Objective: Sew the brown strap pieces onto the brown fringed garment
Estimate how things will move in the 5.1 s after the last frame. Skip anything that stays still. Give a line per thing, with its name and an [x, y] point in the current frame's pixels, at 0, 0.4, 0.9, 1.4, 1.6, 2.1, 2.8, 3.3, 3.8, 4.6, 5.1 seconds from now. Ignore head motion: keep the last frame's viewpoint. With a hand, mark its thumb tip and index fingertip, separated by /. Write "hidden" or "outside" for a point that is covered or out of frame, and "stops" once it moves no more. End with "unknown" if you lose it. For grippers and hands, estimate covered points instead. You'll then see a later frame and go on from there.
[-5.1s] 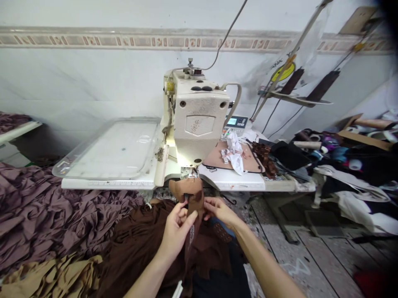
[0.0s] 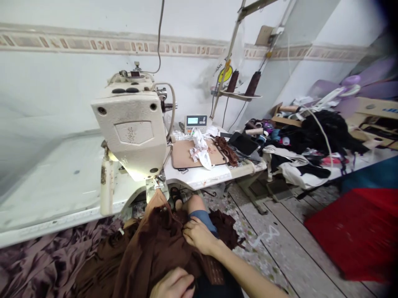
brown fringed garment: [159, 248] [169, 223] [169, 223] [162, 242] [153, 258] [150, 252] [173, 261] [175, 263] [173, 264] [162, 262] [164, 267]
brown strap piece: hidden hidden [222, 149] [213, 191] [197, 221] [193, 225] [168, 214] [167, 206] [166, 208] [158, 205] [160, 205]
right hand: [183, 234]/[184, 239] [228, 167]/[226, 169] [222, 146]/[225, 149] [213, 201]/[217, 197] [196, 224]/[204, 228] [188, 222]/[195, 225] [161, 199]/[166, 203] [165, 197]/[170, 207] [168, 204]/[170, 214] [164, 220]/[170, 228] [167, 206]/[167, 198]

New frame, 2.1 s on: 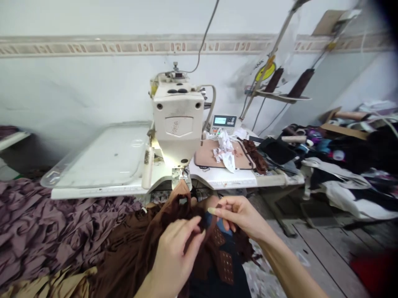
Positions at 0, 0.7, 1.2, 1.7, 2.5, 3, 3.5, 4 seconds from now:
brown fringed garment: [168, 232] [188, 245] [189, 247] [187, 247] [177, 243] [180, 247] [183, 240] [190, 242]
brown strap piece: [213, 217] [191, 201] [190, 194] [189, 196] [182, 193] [185, 192] [186, 184] [186, 182]
left hand: [198, 232]/[203, 223] [188, 204]/[185, 190] [179, 201]/[188, 188] [178, 198]/[188, 185] [173, 196]/[168, 187] [178, 202]/[177, 201] [179, 197]/[182, 199] [183, 205]/[186, 190]
right hand: [209, 212]/[214, 218] [187, 186]/[190, 192] [189, 186]/[191, 196] [191, 193]/[191, 203] [187, 205]/[190, 215] [191, 193]/[192, 187] [188, 174]/[189, 176] [188, 169]/[186, 170]

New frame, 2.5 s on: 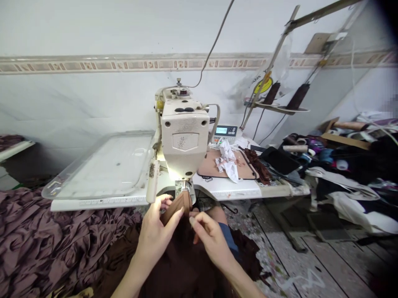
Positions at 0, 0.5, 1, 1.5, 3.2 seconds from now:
brown fringed garment: [182, 261] [184, 266] [187, 257] [195, 260] [198, 234]
brown strap piece: [187, 205] [190, 205] [191, 197] [191, 194] hidden
left hand: [178, 209]/[173, 199] [184, 216]/[182, 215] [184, 211]/[187, 212] [189, 218]/[191, 203] unknown
right hand: [193, 219]/[195, 230] [198, 207]/[198, 200] [192, 186]/[193, 188] [193, 180]/[191, 181] [237, 270]/[240, 266]

